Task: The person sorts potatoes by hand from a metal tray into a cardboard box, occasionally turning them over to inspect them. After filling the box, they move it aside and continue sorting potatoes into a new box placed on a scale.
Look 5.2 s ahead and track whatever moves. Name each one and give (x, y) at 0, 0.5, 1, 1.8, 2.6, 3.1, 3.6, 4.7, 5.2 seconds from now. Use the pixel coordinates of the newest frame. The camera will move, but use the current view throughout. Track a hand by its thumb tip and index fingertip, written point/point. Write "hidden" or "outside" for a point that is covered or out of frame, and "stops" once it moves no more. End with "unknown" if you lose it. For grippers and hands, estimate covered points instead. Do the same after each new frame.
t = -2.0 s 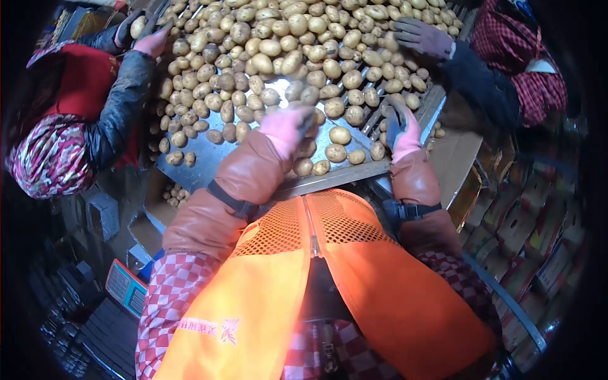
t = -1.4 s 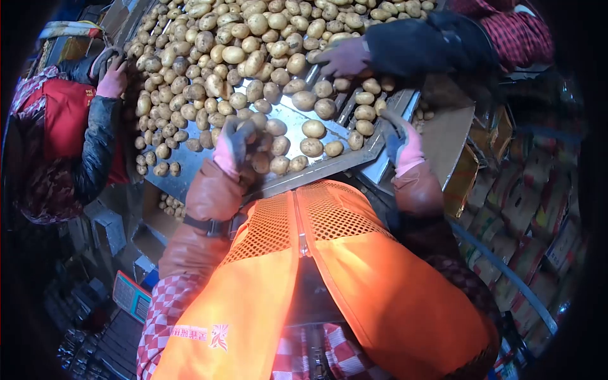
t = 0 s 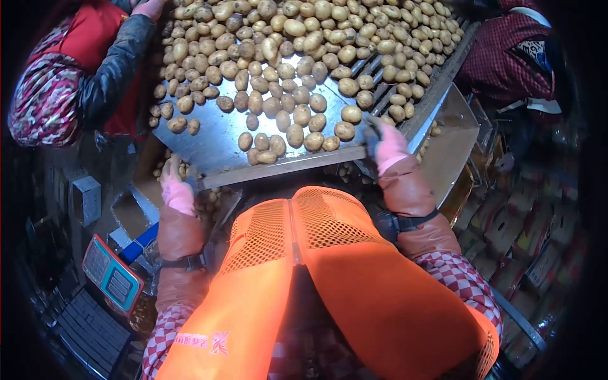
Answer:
handful of small potatoes: hidden hidden (265, 160) hidden (277, 110) (177, 174) hidden hidden hidden
left hand: (186, 167)/(175, 155) (325, 128)/(325, 118) (279, 165)/(276, 135) (282, 121)/(277, 120) (279, 116)/(275, 99) (167, 164)/(170, 167) (235, 123)/(230, 110) (300, 94)/(302, 76) (329, 101)/(336, 78)
right hand: (363, 132)/(367, 114) (375, 130)/(373, 125) (273, 179)/(254, 159) (294, 127)/(295, 117) (281, 117)/(273, 93) (295, 139)/(291, 124) (377, 106)/(393, 83) (369, 51)/(370, 38) (355, 18)/(353, 15)

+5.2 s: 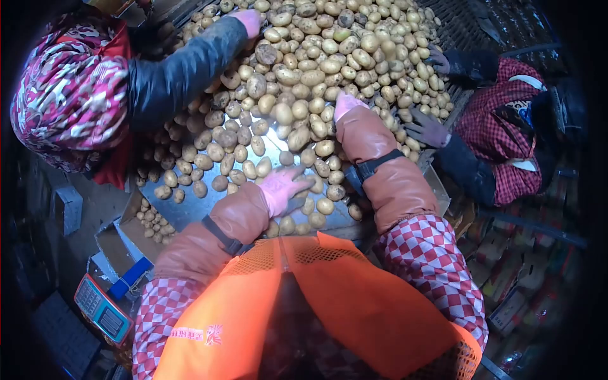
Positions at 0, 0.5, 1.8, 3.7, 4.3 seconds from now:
handful of small potatoes: hidden hidden hidden (267, 206) (149, 225)
left hand: (302, 199)/(312, 178) (304, 123)/(305, 104) (264, 165)/(262, 138) (253, 189)/(283, 190) (142, 222)/(137, 213)
right hand: (342, 105)/(342, 98) (327, 110)/(333, 104) (295, 97)/(295, 94) (269, 183)/(251, 183) (312, 179)/(306, 165)

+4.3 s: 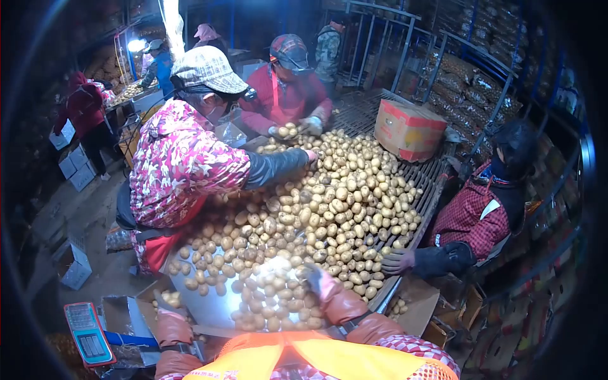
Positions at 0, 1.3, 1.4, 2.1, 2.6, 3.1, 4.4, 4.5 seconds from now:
left hand: (167, 292)/(164, 286) (309, 297)/(315, 281) (303, 303)/(310, 291) (253, 248)/(258, 234) (258, 251)/(259, 247) (253, 285)/(252, 269) (199, 300)/(197, 297) (211, 295)/(208, 291)
right hand: (304, 272)/(300, 266) (332, 281)/(339, 265) (332, 280)/(339, 265) (334, 278)/(339, 265) (340, 269)/(342, 258) (295, 263)/(298, 246) (314, 265)/(308, 253) (321, 260)/(316, 247)

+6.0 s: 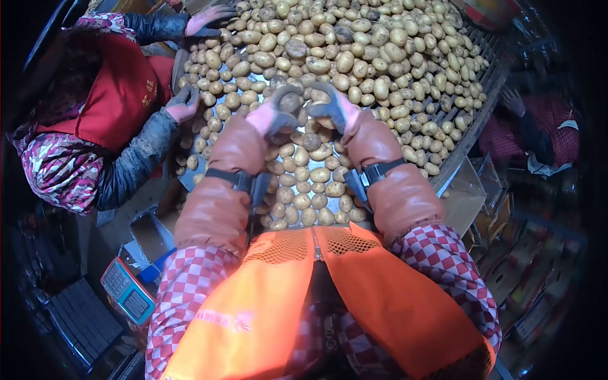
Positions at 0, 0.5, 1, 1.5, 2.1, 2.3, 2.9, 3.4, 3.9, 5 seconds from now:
large dirt-stained potato: (290, 103) (352, 142) (388, 172) (436, 205) (453, 216) (453, 218) hidden hidden hidden hidden
handful of large yellow potatoes: (318, 103) (367, 156) (403, 186) (441, 220) (463, 245) (463, 246) (465, 273) hidden hidden hidden
left hand: (295, 123)/(292, 94) (347, 178)/(354, 132) (372, 192)/(369, 152) (437, 219)/(436, 193) (452, 224)/(457, 205) (447, 228)/(457, 208) (378, 191)/(386, 174) (361, 129)/(356, 101) (337, 176)/(338, 155) (321, 131)/(346, 149)
right hand: (312, 111)/(311, 85) (393, 137)/(361, 124) (426, 173)/(405, 153) (463, 213)/(449, 193) (475, 248)/(475, 230) (474, 246)/(471, 229) (473, 276)/(473, 266) (454, 173)/(450, 163) (427, 151)/(431, 141) (438, 91)/(437, 83)

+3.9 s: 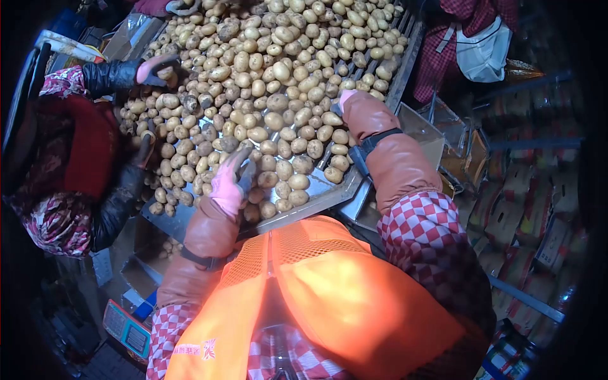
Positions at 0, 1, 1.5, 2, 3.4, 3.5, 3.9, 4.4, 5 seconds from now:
handful of small potatoes: hidden (239, 158) (236, 149) (224, 167) (228, 174) (222, 179) (197, 212) hidden hidden
left hand: (251, 167)/(246, 148) (226, 132)/(253, 140) (235, 144)/(246, 134) (235, 167)/(240, 150) (221, 159)/(235, 147) (216, 167)/(232, 150) (182, 198)/(201, 183) (164, 268)/(166, 263) (185, 245)/(167, 235)
right hand: (344, 112)/(348, 101) (346, 51)/(344, 43) (280, 82)/(276, 81) (327, 62)/(331, 47) (259, 107)/(268, 89) (253, 112)/(259, 93) (204, 218)/(184, 202) (214, 151)/(206, 134) (225, 115)/(218, 106)

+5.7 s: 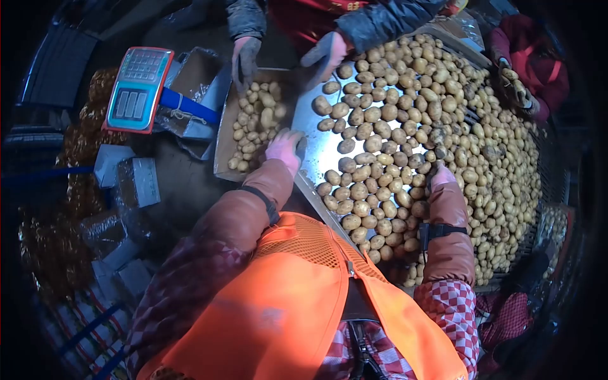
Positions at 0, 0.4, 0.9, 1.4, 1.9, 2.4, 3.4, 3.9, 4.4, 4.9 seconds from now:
left hand: (295, 147)/(301, 133) (296, 147)/(301, 134) (296, 147)/(303, 135) (291, 146)/(290, 130) (224, 146)/(226, 139) (260, 97)/(259, 90) (262, 144)/(269, 134) (219, 129)/(217, 131) (243, 148)/(244, 142) (258, 145)/(264, 140)
right hand: (436, 172)/(436, 160) (443, 185)/(444, 173) (434, 192)/(425, 192) (341, 160)/(325, 164) (271, 139)/(271, 136) (326, 174)/(334, 163) (326, 178)/(329, 165) stops

